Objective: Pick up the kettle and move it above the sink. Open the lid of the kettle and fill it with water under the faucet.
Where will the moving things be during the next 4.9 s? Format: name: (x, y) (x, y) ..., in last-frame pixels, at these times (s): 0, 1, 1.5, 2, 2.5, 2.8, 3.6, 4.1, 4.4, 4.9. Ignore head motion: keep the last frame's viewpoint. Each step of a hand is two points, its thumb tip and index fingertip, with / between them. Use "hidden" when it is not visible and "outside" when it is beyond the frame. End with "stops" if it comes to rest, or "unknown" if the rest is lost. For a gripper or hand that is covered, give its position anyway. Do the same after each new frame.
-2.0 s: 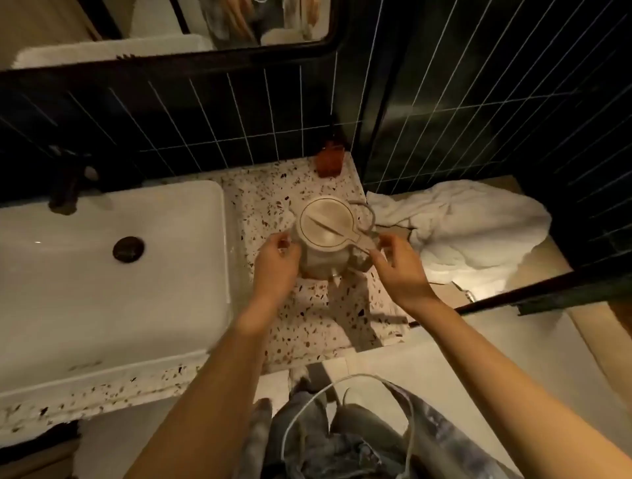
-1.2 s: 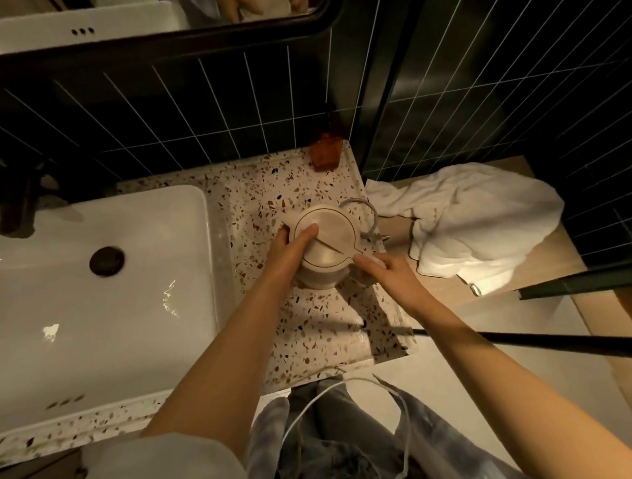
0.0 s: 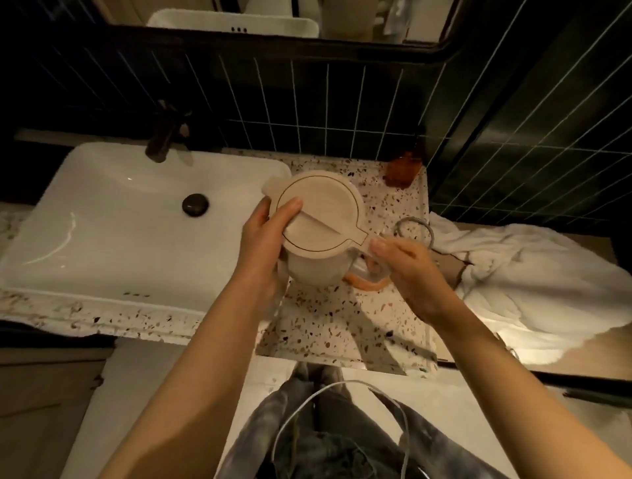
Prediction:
beige electric kettle: (320, 229) (94, 189) (98, 207) (86, 199) (84, 200) (86, 193) (145, 201) (152, 188) (157, 184) (164, 189)
left hand: (299, 202)/(295, 191) (73, 167)/(88, 161) (84, 181)/(98, 177) (66, 168)/(58, 143) (65, 156)/(72, 159) (50, 143)/(69, 153) (133, 165)/(152, 172) (136, 147)/(152, 156) (139, 150)/(151, 159) (144, 167)/(153, 169)
right hand: (369, 238)/(366, 266) (116, 197)/(136, 225) (124, 216)/(131, 238) (125, 214)/(135, 236) (105, 197)/(130, 229) (130, 199)/(150, 230) (177, 176)/(176, 204) (193, 157)/(182, 181) (195, 165)/(187, 184) (190, 173)/(200, 198)

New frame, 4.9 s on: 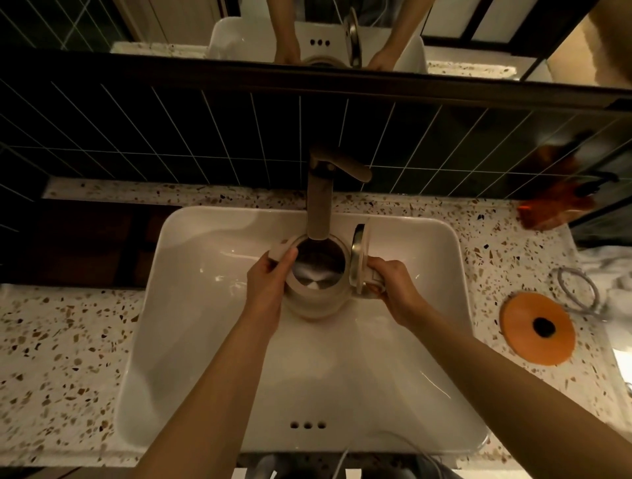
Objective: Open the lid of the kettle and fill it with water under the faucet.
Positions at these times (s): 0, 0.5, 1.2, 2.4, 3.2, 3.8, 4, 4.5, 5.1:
left hand: (296, 250)/(295, 245) (292, 247)/(288, 241) (362, 188)/(371, 152) (258, 246)/(256, 246) (286, 235)/(292, 243) (286, 235)/(294, 245) (288, 234)/(296, 243) (288, 233)/(296, 241) (288, 233)/(295, 238)

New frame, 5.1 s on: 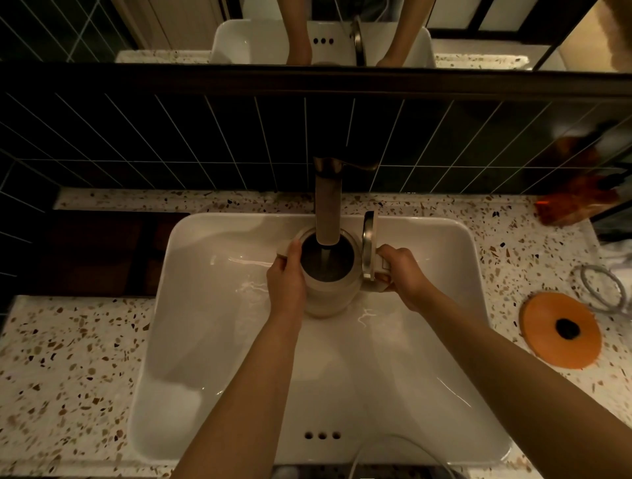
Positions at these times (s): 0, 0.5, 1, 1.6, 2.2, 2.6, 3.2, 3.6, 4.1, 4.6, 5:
left hand: (296, 238)/(304, 243) (297, 238)/(304, 245) (297, 237)/(306, 244) (298, 238)/(306, 246) (298, 238)/(307, 245) (299, 240)/(308, 252) (326, 195)/(317, 156) (337, 198)/(365, 155) (324, 208)/(334, 177) (291, 246)/(300, 253) (303, 267)/(300, 253)

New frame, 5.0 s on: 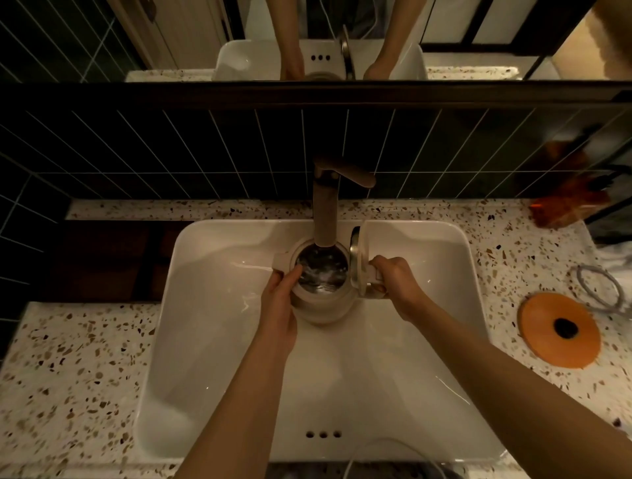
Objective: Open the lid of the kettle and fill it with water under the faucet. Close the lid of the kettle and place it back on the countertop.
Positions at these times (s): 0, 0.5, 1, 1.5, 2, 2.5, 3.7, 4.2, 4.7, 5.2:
beige electric kettle: (324, 278) (324, 315) (370, 335) (528, 407) (588, 445) (587, 438) outside (609, 448) outside outside
left hand: (302, 269)/(299, 256) (299, 312)/(298, 291) (337, 326)/(335, 299) (479, 393)/(472, 365) (553, 440)/(537, 407) outside (625, 444)/(611, 394) (587, 429)/(501, 368) outside/(592, 376) outside
right hand: (373, 264)/(372, 279) (377, 296)/(381, 317) (441, 303)/(425, 334) (628, 380)/(622, 430) outside outside outside outside outside outside

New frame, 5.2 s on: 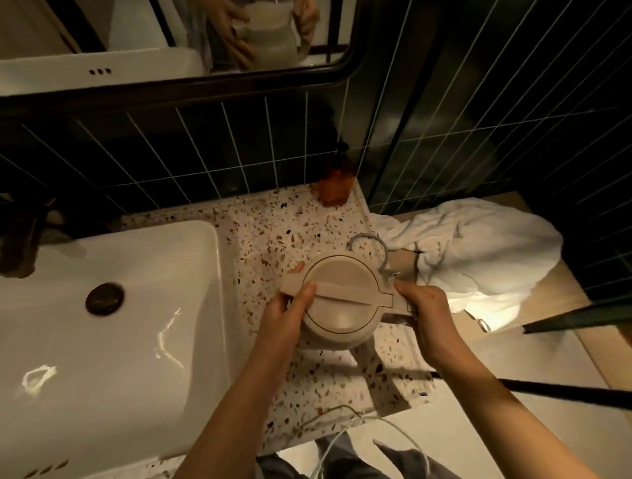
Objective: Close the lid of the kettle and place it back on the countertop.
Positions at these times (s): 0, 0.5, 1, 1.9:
beige electric kettle: (341, 300) (335, 287) (340, 281) (345, 288)
left hand: (316, 283)/(310, 267) (316, 270)/(311, 265) (322, 265)/(314, 258) (332, 270)/(319, 260)
right hand: (388, 276)/(381, 298) (379, 277)/(377, 290) (382, 268)/(373, 281) (389, 276)/(376, 280)

